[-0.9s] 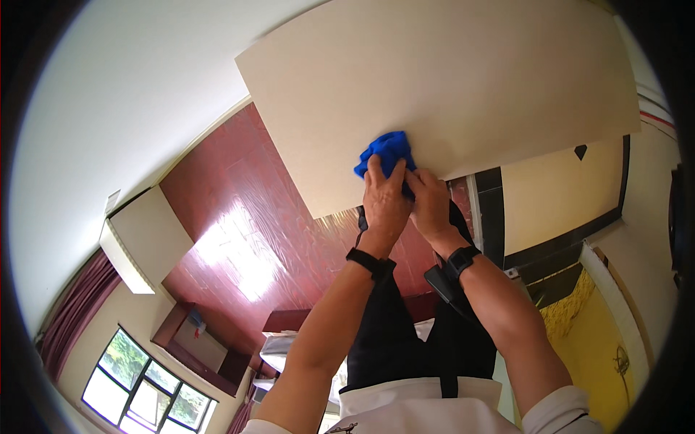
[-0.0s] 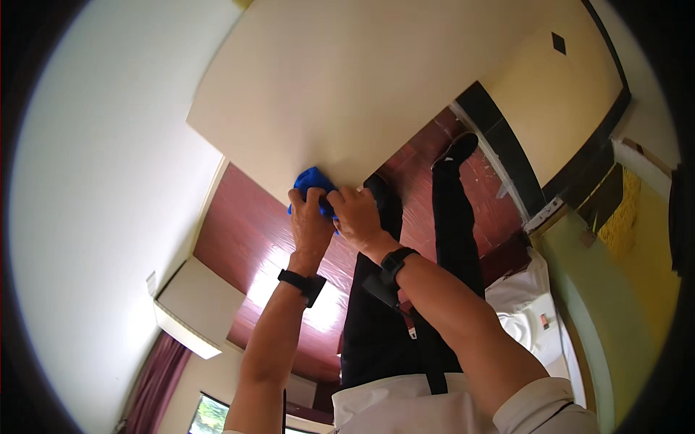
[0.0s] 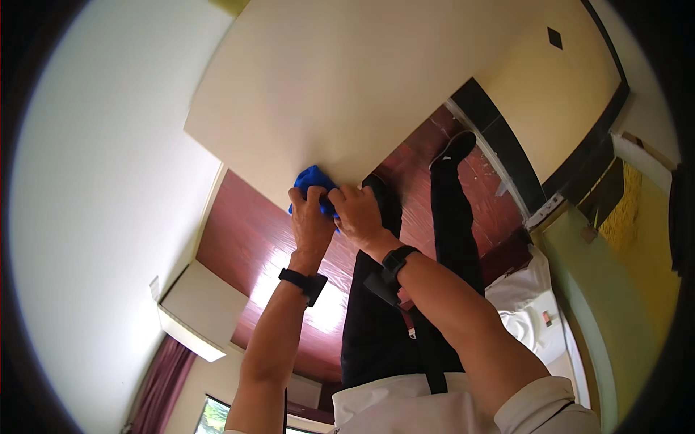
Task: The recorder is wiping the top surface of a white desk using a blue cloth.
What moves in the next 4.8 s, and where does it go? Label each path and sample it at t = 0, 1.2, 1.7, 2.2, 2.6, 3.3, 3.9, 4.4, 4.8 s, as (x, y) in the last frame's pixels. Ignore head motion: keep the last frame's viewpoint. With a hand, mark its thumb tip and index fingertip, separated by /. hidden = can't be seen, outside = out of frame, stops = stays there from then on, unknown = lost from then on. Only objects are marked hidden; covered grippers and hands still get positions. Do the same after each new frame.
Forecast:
blue cloth: (315, 187) (489, 17) (517, 2) outside outside outside (292, 129) (283, 184) (299, 103)
left hand: (327, 210)/(323, 192) (491, 33)/(494, 16) (518, 12)/outside outside outside outside (314, 142)/(292, 126) (301, 203)/(274, 187) (317, 127)/(292, 98)
right hand: (335, 211)/(333, 199) (500, 43)/(500, 30) (526, 18)/(525, 8) outside outside (528, 4)/outside (324, 142)/(313, 127) (313, 192)/(302, 180) (332, 121)/(324, 107)

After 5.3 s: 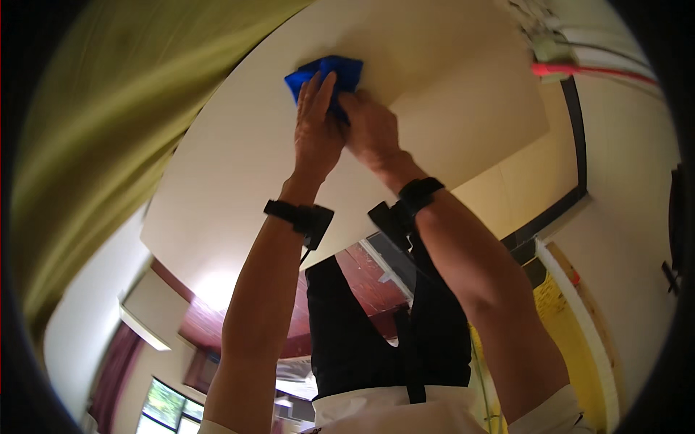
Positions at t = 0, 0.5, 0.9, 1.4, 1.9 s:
blue cloth: (328, 78) (508, 36) (449, 53) (223, 137) (163, 233)
left hand: (329, 112)/(335, 74) (512, 69)/(521, 42) (456, 95)/(461, 61) (246, 160)/(230, 136) (175, 239)/(159, 231)
right hand: (340, 114)/(344, 107) (506, 67)/(508, 52) (452, 90)/(452, 70) (249, 158)/(237, 144) (179, 235)/(172, 233)

